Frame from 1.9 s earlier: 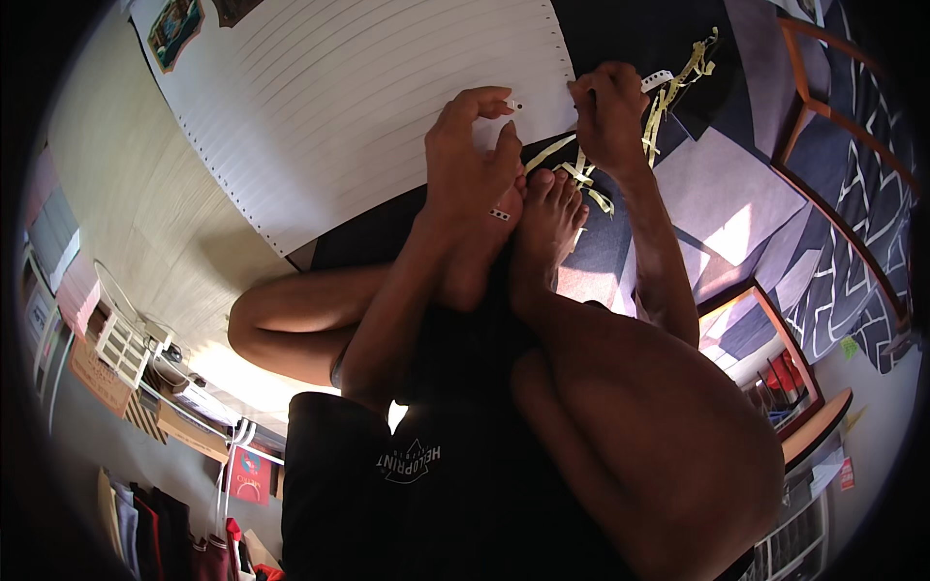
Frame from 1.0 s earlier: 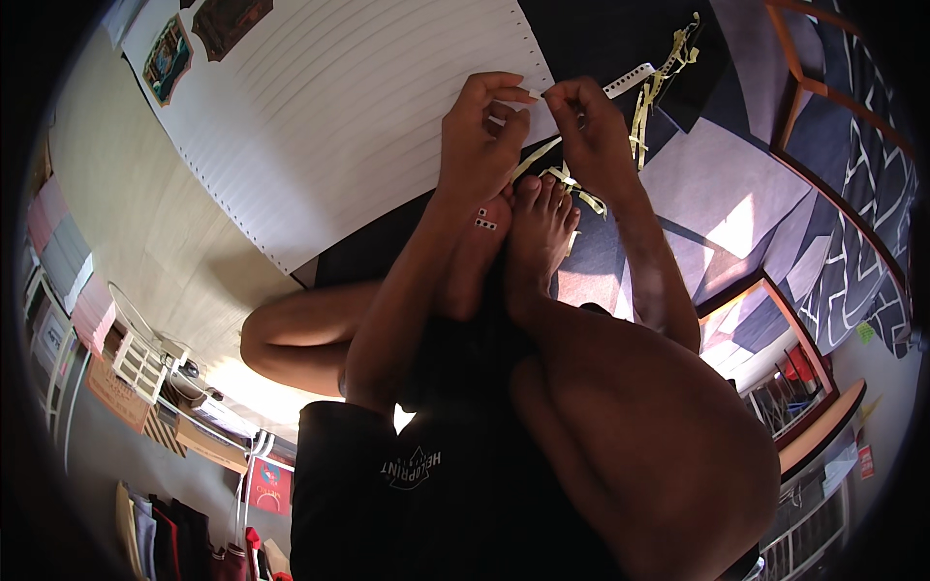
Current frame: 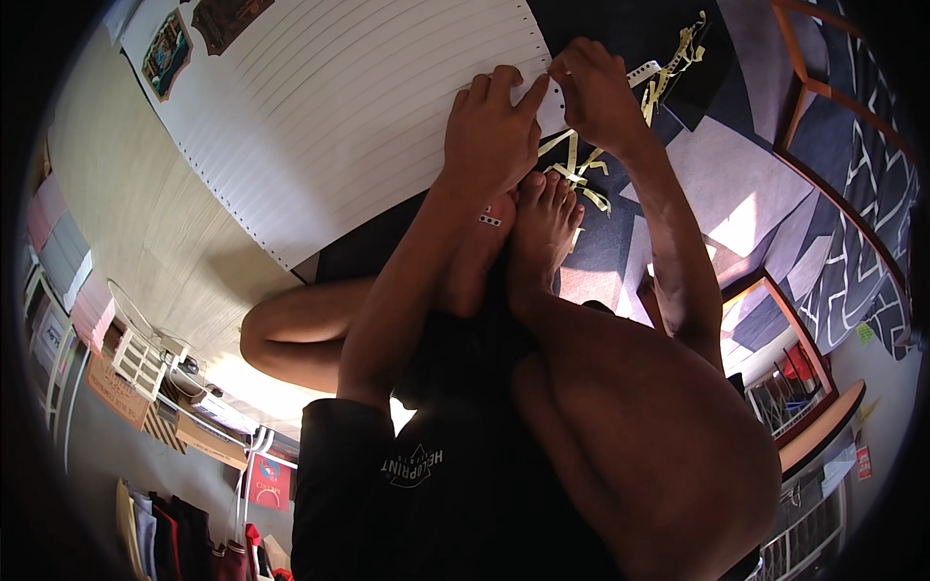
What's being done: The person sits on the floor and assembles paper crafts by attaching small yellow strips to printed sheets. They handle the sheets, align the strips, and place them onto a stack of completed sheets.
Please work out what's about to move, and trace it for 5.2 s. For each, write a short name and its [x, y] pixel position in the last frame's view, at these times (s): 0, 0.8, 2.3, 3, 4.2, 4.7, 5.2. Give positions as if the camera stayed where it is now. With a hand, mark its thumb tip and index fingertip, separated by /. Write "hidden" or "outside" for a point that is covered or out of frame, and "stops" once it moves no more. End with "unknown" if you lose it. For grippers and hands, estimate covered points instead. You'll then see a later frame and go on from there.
left hand: [529, 116]/[544, 83] [496, 97]/[506, 74] outside outside outside outside outside
right hand: [569, 77]/[559, 69] [523, 197]/[506, 195] outside outside outside outside outside

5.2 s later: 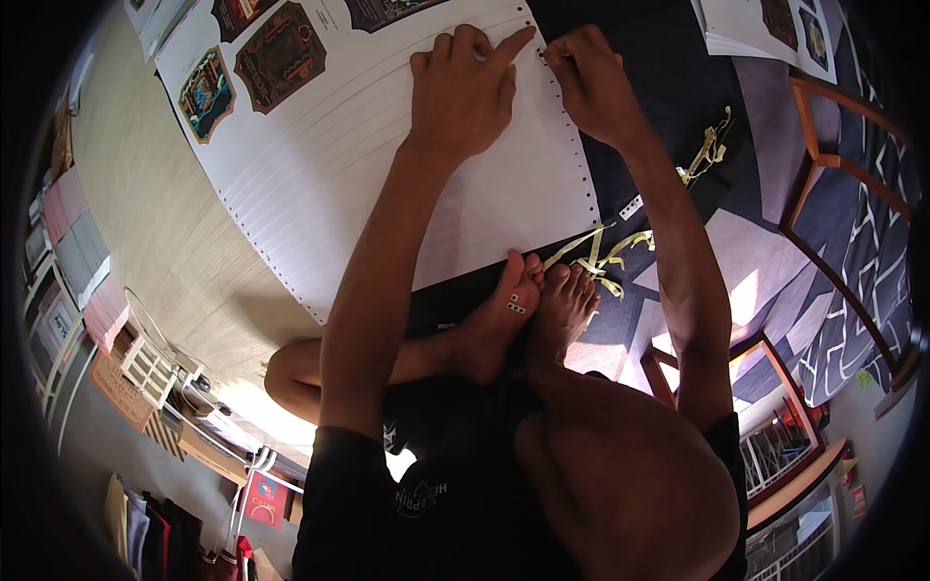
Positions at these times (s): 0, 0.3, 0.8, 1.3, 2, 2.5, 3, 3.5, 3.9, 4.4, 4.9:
short white perforated paper piece: [542, 52] [545, 51] [550, 60] [548, 72] [544, 76] [560, 67] [553, 72] [551, 80] hidden hidden hidden
left hand: [507, 70]/[531, 37] [510, 80]/[536, 52] [511, 78]/[533, 45] [538, 77]/[540, 72] [534, 82]/[533, 76] [525, 89]/[529, 54] [522, 96]/[547, 65] [520, 100]/[543, 60] [520, 105]/[550, 73] [531, 113]/[551, 80] [513, 134]/[519, 96]
right hand: [558, 62]/[552, 59] [561, 61]/[555, 58] [567, 68]/[562, 59] [562, 95]/[554, 72] [558, 85]/[554, 80] [572, 78]/[567, 75] [563, 81]/[559, 75] [568, 89]/[563, 81] [559, 91]/[561, 82] [574, 126]/[575, 119] [532, 312]/[527, 302]

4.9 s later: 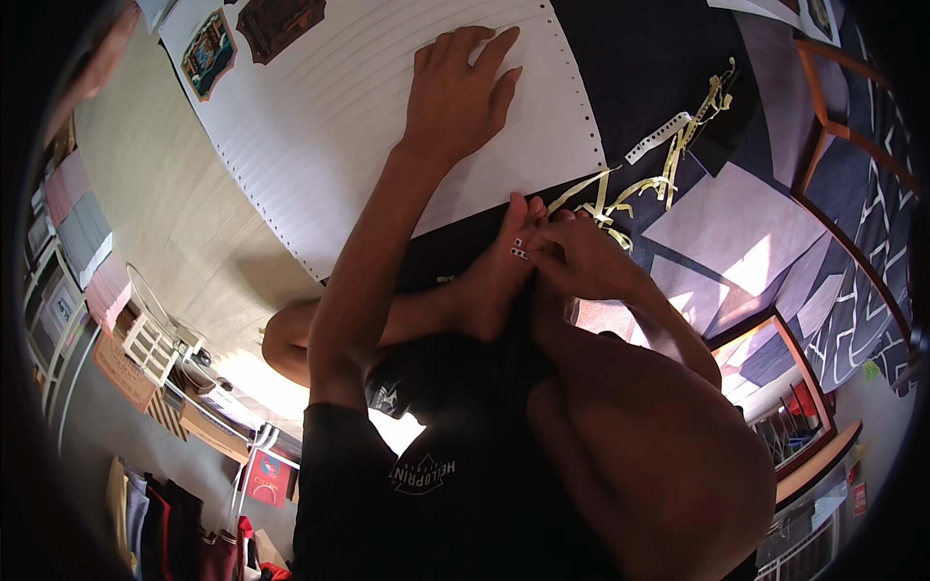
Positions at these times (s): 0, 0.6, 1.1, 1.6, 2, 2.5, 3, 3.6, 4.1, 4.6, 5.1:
three-hole white paper piece: [519, 253] [580, 77] [562, 46] [565, 52] [564, 51] hidden hidden hidden hidden hidden hidden
left hand: [512, 74]/[516, 35] [530, 80]/[537, 48] [532, 68]/[550, 36] [528, 65]/[551, 35] [528, 75]/[557, 48] [532, 79]/[555, 48] [534, 84]/[551, 45] [536, 86]/[549, 43] [536, 87]/[551, 44] [539, 88]/[549, 44] [546, 77]/[550, 56]
right hand: [535, 259]/[530, 250] [586, 78]/[581, 83] [568, 52]/[564, 59] [570, 57]/[568, 57] [569, 57]/[568, 60] [591, 70]/[586, 70] [573, 77]/[571, 69] [576, 77]/[577, 70] [570, 88]/[573, 84] [575, 69]/[573, 65] [582, 74]/[581, 70]

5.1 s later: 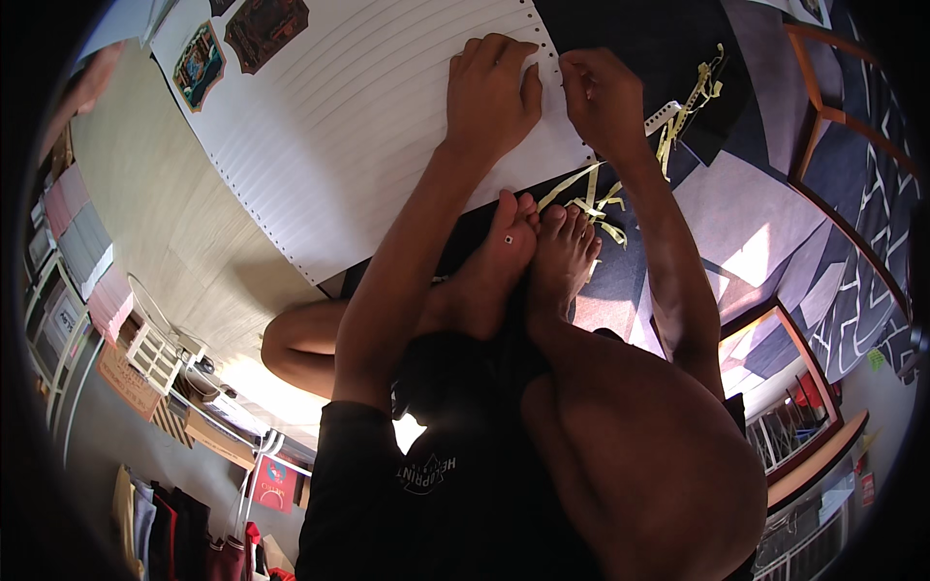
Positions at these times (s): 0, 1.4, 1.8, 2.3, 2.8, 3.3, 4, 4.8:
one-hole white paper piece: [509, 240] [509, 240] [509, 240] [509, 240] [539, 157] [567, 77] [556, 67] hidden
left hand: [531, 71]/[534, 50] [529, 85]/[547, 52] [529, 91]/[553, 54] [546, 98]/[552, 62] [549, 96]/[552, 60] [534, 95]/[530, 38] [528, 99]/[522, 38] [552, 107]/[559, 68]
right hand: [568, 66]/[567, 63] [556, 66]/[558, 61] [551, 66]/[560, 67] [535, 214]/[527, 207] [515, 243]/[517, 228] [571, 88]/[574, 79] [565, 72]/[568, 65] [682, 129]/[684, 129]

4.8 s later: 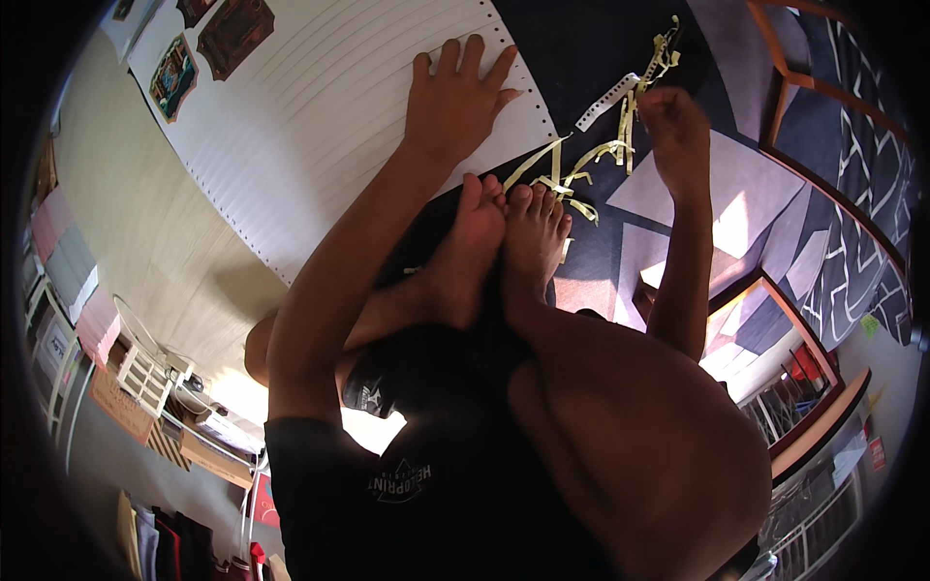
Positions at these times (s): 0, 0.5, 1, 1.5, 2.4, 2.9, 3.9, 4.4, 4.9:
long yellow backing strip: [529, 161] [529, 161] [529, 161] [549, 161] [539, 143] [546, 154] stops
small yellow paper scrap: hidden hidden hidden hidden hidden [405, 273] [319, 282] [284, 286] [446, 196]
left hand: [510, 89]/[513, 51] [497, 110]/[489, 60] [525, 160]/[525, 137] [529, 168]/[531, 165] [480, 145]/[475, 130] [345, 219]/[340, 210] [415, 249]/[412, 235] [283, 297]/[280, 291] [435, 207]/[434, 198]
right hand: [642, 98]/[645, 99] [627, 148]/[634, 136] [581, 179]/[580, 158] [576, 162]/[576, 154] [584, 209]/[572, 185] [618, 191]/[617, 170] [608, 145]/[610, 126] [635, 133]/[636, 114] [598, 217]/[591, 206]

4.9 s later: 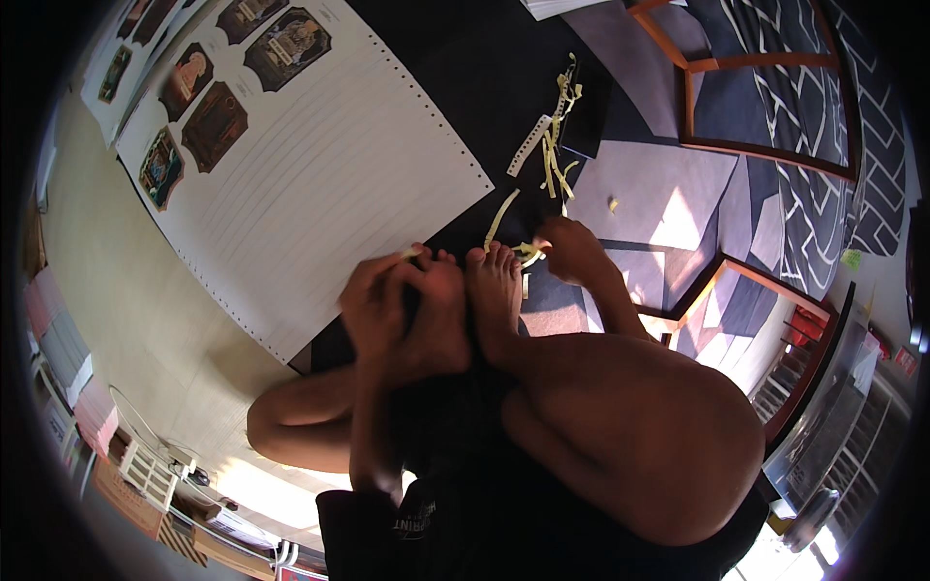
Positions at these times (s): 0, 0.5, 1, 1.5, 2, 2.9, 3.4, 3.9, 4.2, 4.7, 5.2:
long yellow backing strip: [500, 216] [519, 203] hidden hidden hidden hidden hidden hidden hidden hidden hidden
long narrow perforated strip: hidden [537, 166] [531, 176] [530, 174] [535, 210] [431, 229] [446, 239] [458, 236] [452, 243] [446, 250] [512, 224]
curved yellow backing strip: hidden hidden hidden hidden hidden [545, 250] [496, 204] hidden hidden hidden hidden
left hand: [403, 266]/[401, 258] [516, 217]/[515, 213] [542, 243]/[547, 231] [481, 222]/[482, 212] [491, 218]/[491, 206] [425, 265]/[423, 246] [439, 272]/[437, 255] [446, 275]/[446, 255] [448, 266]/[445, 244] [460, 243]/[450, 218] [516, 228]/[513, 208]
right hand: [549, 251]/[541, 243] [541, 200]/[553, 191] [574, 196]/[584, 179] [545, 207]/[557, 195] [571, 220]/[568, 211] [552, 259]/[553, 245] [492, 236]/[493, 216] [479, 227]/[473, 216] [474, 231]/[468, 228] [491, 228]/[490, 221] [546, 219]/[541, 214]

